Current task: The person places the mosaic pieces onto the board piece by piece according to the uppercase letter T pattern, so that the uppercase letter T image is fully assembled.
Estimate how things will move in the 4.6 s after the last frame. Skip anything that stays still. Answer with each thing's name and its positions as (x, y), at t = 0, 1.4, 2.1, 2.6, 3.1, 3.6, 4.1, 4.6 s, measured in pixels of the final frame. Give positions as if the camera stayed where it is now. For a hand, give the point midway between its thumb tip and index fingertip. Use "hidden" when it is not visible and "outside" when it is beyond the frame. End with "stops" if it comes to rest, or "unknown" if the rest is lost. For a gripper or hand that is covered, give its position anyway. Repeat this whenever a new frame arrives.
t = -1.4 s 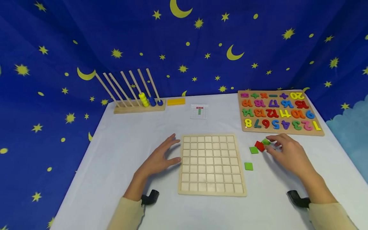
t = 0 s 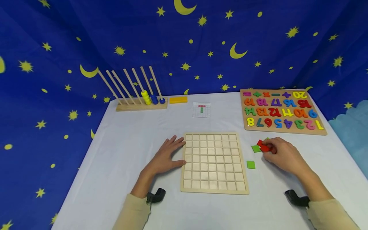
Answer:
red square mosaic tile: (265, 148) (257, 149) (253, 148) (248, 147) (245, 147) (240, 147) (237, 147) (232, 146)
right hand: (263, 150) (254, 150) (250, 150) (246, 148) (243, 148) (238, 148) (234, 147) (230, 147)

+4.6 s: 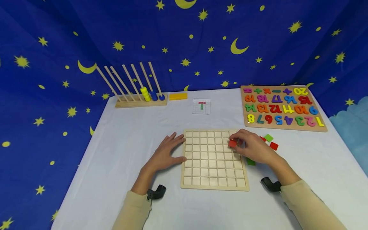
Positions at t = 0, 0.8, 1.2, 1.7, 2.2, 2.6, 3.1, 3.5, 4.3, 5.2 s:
red square mosaic tile: (232, 144) (230, 142) (229, 141) (228, 140) (227, 139) (224, 138) (220, 137) (218, 137) (215, 137) (212, 140)
right hand: (230, 145) (227, 143) (227, 142) (225, 141) (224, 140) (222, 139) (219, 138) (216, 137) (213, 137) (210, 140)

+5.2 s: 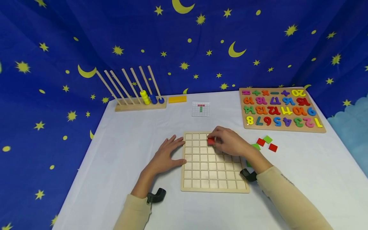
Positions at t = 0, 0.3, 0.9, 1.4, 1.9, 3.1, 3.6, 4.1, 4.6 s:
red square mosaic tile: (211, 142) (210, 141) (206, 141) (203, 142) stops
right hand: (209, 141) (208, 141) (204, 141) (202, 142) (202, 143) (206, 141) (211, 142) (216, 144) (219, 146)

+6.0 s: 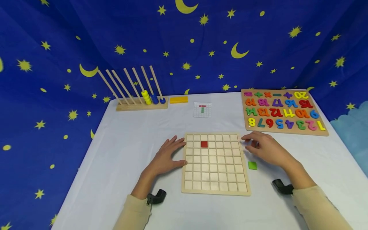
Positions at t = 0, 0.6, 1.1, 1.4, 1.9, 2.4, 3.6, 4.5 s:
red square mosaic tile: hidden hidden (262, 144) (263, 143) (263, 143) (260, 142) (250, 144) (243, 145)
right hand: (242, 144) (253, 143) (261, 143) (262, 144) (261, 145) (258, 143) (248, 145) (241, 145)

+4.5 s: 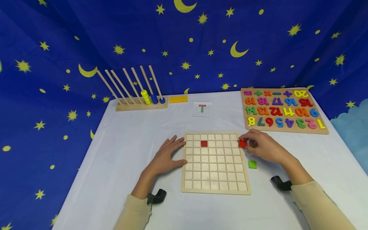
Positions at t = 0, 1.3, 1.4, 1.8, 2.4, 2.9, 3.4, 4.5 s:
red square mosaic tile: (243, 144) (234, 144) (233, 144) (231, 144) (228, 144) (225, 144) (220, 144) (215, 142)
right hand: (241, 144) (232, 144) (232, 145) (230, 145) (226, 145) (223, 145) (218, 144) (213, 143)

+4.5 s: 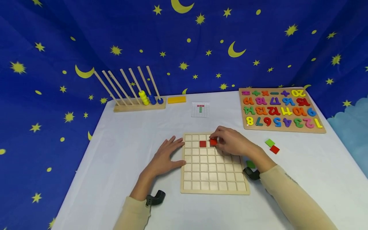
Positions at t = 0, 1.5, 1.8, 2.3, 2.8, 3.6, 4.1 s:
right hand: (212, 143) (209, 144) (211, 141) (218, 141) (231, 144) (247, 146) (255, 147)

